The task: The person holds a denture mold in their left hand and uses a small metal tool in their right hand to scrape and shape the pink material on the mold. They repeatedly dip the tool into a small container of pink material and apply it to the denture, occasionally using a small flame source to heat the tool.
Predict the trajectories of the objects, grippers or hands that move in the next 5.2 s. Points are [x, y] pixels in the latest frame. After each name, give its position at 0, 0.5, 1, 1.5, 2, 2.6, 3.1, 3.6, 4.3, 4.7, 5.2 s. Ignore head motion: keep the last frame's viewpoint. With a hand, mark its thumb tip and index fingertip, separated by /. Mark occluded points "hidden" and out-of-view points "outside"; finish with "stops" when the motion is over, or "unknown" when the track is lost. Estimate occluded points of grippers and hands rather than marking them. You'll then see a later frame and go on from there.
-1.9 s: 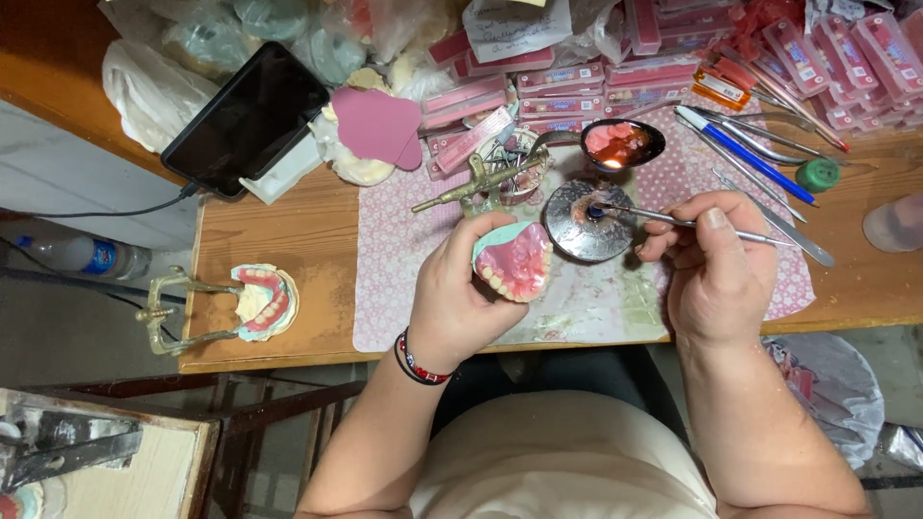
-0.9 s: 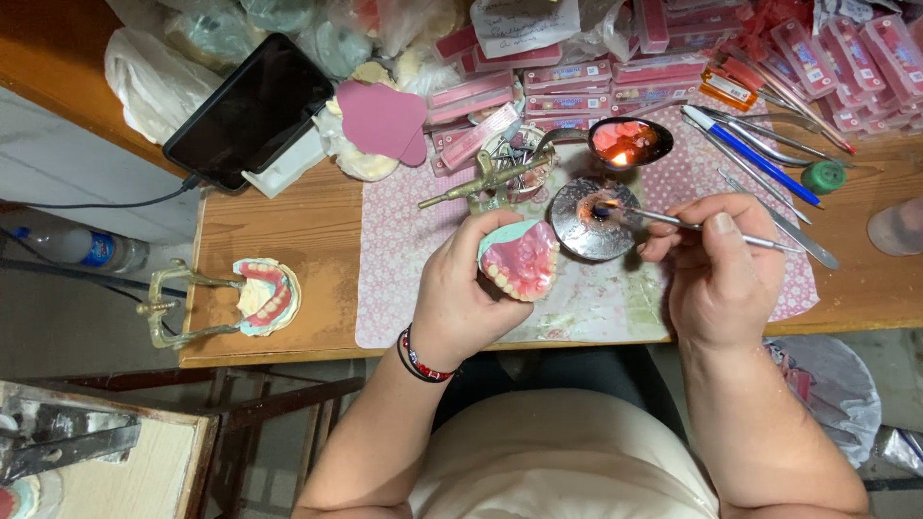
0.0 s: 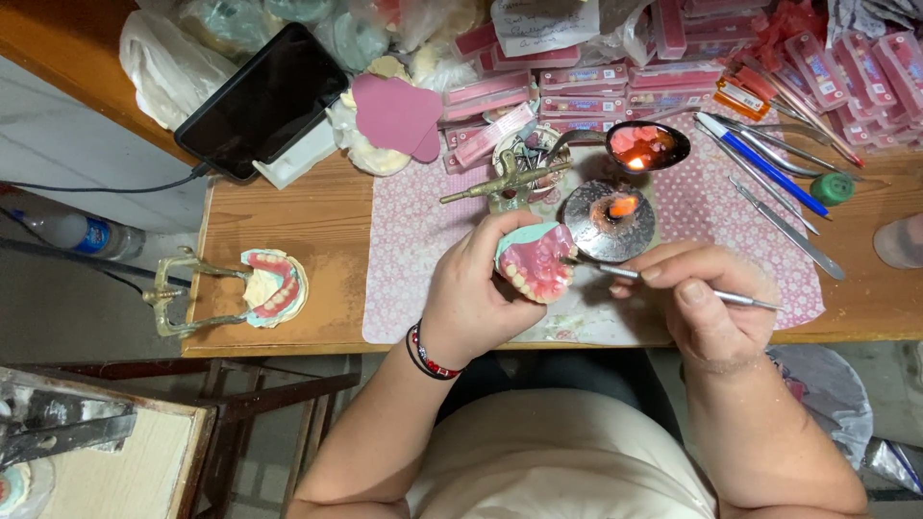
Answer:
thin metal wax spatula: [674, 284] [672, 279] [665, 298] [666, 293] [668, 299] [671, 298] [671, 299] [668, 296] [656, 283] [751, 179] [714, 224]
left hand: [549, 288]/[535, 220] [541, 288]/[532, 219] [538, 292]/[531, 220] [538, 292]/[534, 222] [537, 292]/[533, 221] [538, 292]/[533, 221] [537, 292]/[531, 219] [536, 292]/[531, 219] stops
right hand: [686, 288]/[653, 277] [691, 288]/[661, 277] [676, 305]/[643, 289] [676, 300]/[644, 289] [677, 306]/[647, 292] [683, 307]/[653, 293] [686, 310]/[653, 300] [686, 307]/[651, 295] [669, 288]/[638, 273] [768, 160]/[739, 165] [737, 214]/[705, 217]

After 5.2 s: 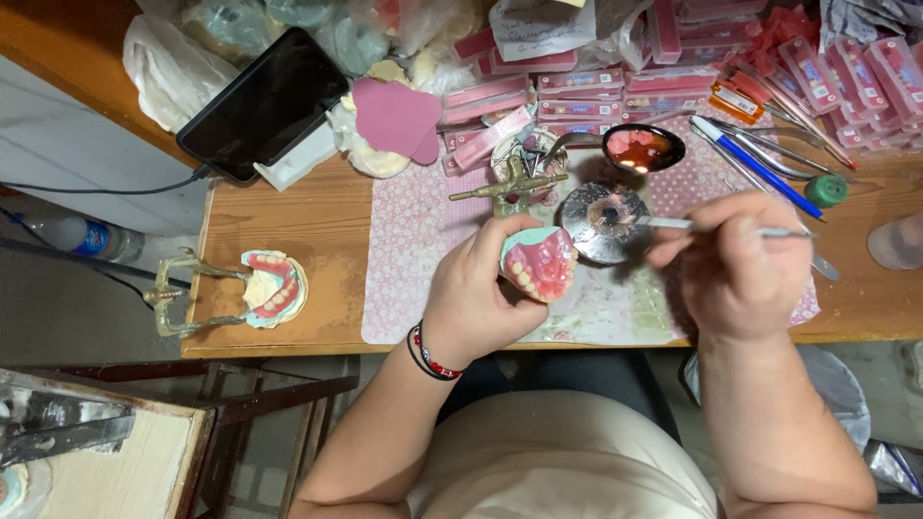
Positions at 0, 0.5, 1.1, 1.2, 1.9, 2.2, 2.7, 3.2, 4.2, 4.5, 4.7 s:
thin metal wax spatula: [707, 226] [655, 262] [663, 260] [665, 265] [651, 268] [721, 219] [741, 184] [648, 255] [666, 270] [657, 285] [650, 283]
right hand: [729, 216]/[698, 219] [665, 272]/[640, 261] [676, 267]/[653, 255] [678, 274]/[652, 263] [658, 283]/[635, 267] [725, 213]/[698, 210] [756, 173]/[728, 176] [660, 268]/[636, 259] [677, 275]/[650, 263] [667, 293]/[638, 280] [661, 293]/[633, 280]

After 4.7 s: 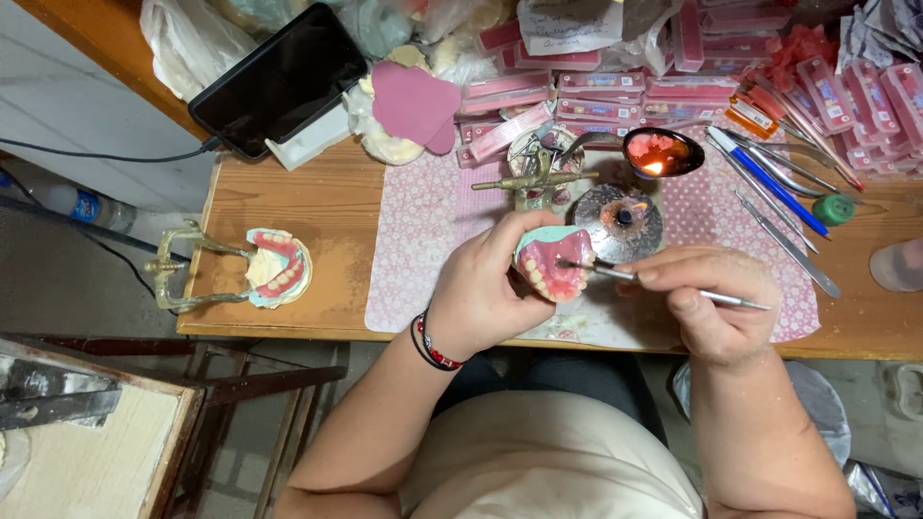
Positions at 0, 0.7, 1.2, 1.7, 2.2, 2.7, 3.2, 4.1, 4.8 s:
thin metal wax spatula: [663, 285] [755, 204] [695, 270] [649, 289] [666, 296] [755, 208] [651, 299] [663, 309] [668, 309]
left hand: [548, 292]/[555, 222] [559, 284]/[546, 215] stops
right hand: [675, 295]/[646, 281] [768, 189]/[739, 190] [708, 279]/[679, 259] [657, 306]/[630, 288] [682, 307]/[650, 290] [762, 194]/[739, 195] [662, 314]/[633, 295] [676, 323]/[642, 306] [676, 323]/[644, 307]

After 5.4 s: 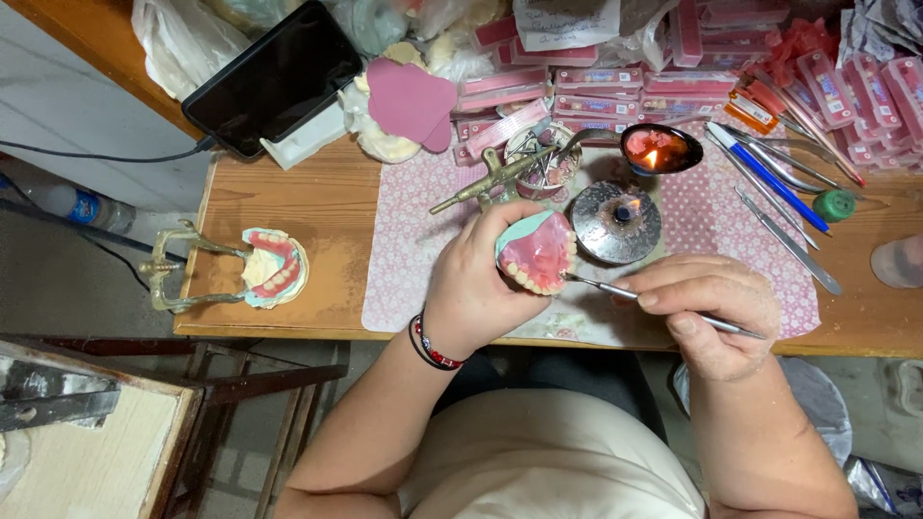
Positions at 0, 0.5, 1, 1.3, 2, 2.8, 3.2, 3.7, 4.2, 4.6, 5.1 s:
upper denture mold on brass articulator arm: [535, 249] [540, 254] [543, 255] [544, 254] [538, 254] [537, 251] [546, 259] [595, 290] [580, 327] [520, 254] [517, 203]
thin metal wax spatula: [666, 307] [661, 289] [661, 286] [744, 208] [746, 235] [779, 240] [664, 250] [692, 254] [640, 277] [715, 245] [722, 232]
left hand: [554, 281]/[539, 211] [550, 286]/[540, 215] [547, 289]/[542, 219] [547, 288]/[552, 213] [554, 280]/[541, 211] [555, 279]/[539, 209] [566, 286]/[541, 215] [561, 332]/[533, 296] [557, 365]/[557, 238] [532, 292]/[506, 203] [533, 235]/[481, 145]
right hand: [675, 318]/[644, 303] [666, 302]/[641, 286] [669, 295]/[644, 278] [748, 218]/[738, 199] [753, 238]/[737, 224] [781, 238]/[764, 233] [578, 349]/[642, 285] [574, 340]/[669, 293] [579, 377]/[623, 317] [709, 247]/[688, 214] [739, 215]/[697, 214]

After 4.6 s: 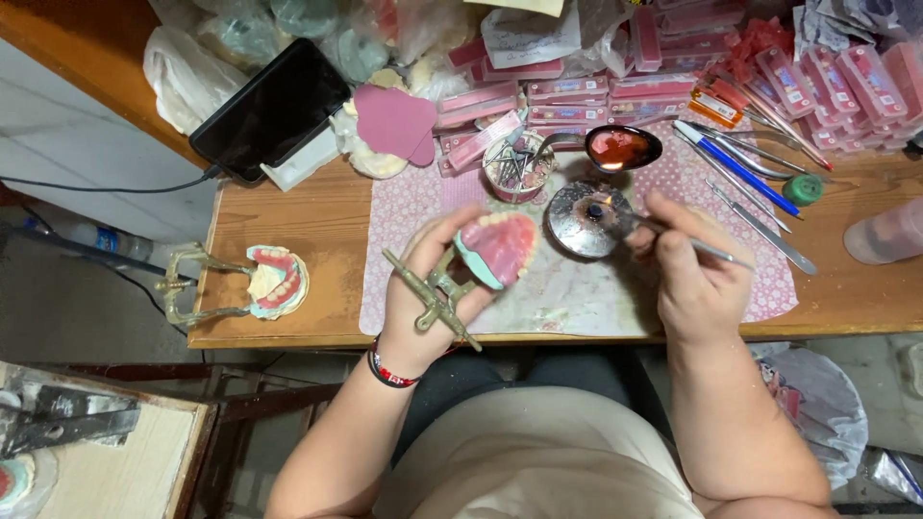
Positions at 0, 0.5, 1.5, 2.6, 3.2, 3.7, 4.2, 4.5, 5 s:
upper denture mold on brass articulator arm: [492, 252] [485, 206] [502, 211] [491, 205] [507, 215] [509, 215] [512, 216] [514, 217] [518, 220]
thin metal wax spatula: [674, 234] [684, 222] [671, 222] [675, 215] stops
left hand: [506, 287]/[476, 207] [502, 234]/[449, 156] [521, 238]/[483, 177] [514, 229]/[475, 166] [523, 242]/[491, 174] [524, 243]/[494, 177] [527, 243]/[499, 176] stops
right hand: [666, 235]/[648, 207] [696, 205]/[660, 207] [679, 213]/[647, 219] [689, 203]/[655, 205] stops

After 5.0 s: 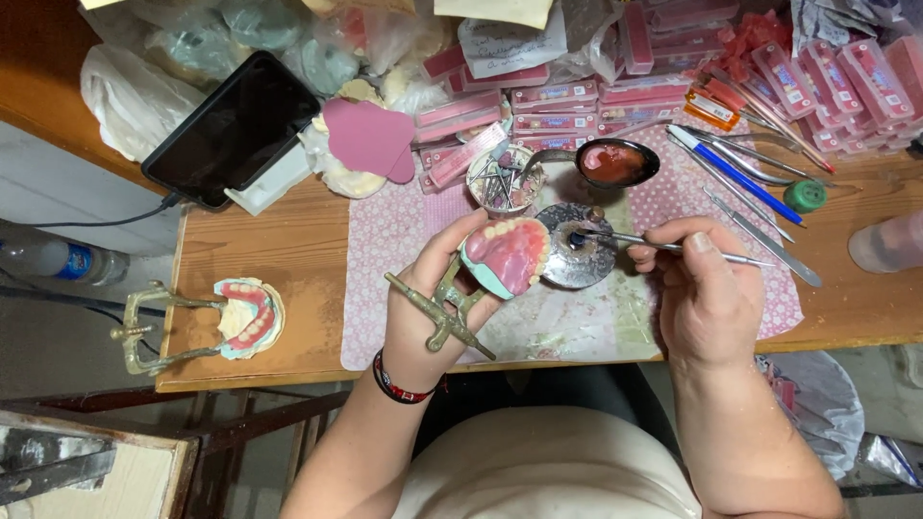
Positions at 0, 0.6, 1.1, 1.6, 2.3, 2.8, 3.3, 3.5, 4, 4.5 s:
upper denture mold on brass articulator arm: [502, 262] [518, 274] [522, 280] [521, 281] [505, 265] stops
thin metal wax spatula: [675, 248] [670, 275] [653, 280] [657, 290] [701, 204] [666, 264] [648, 288] [641, 287] [645, 296] [668, 274]
left hand: [511, 290]/[484, 219] [520, 303]/[505, 233] [521, 309]/[509, 238] [522, 309]/[508, 239] [509, 296]/[487, 226] [509, 300]/[485, 229] [514, 302]/[487, 229] stops
right hand: [692, 236]/[658, 237] [695, 280]/[668, 270] [672, 289]/[647, 280] [676, 294]/[651, 285] [716, 193]/[691, 192] [688, 264]/[662, 256] [669, 303]/[643, 290] [662, 303]/[640, 291] [660, 308]/[638, 295] [686, 284]/[664, 269]

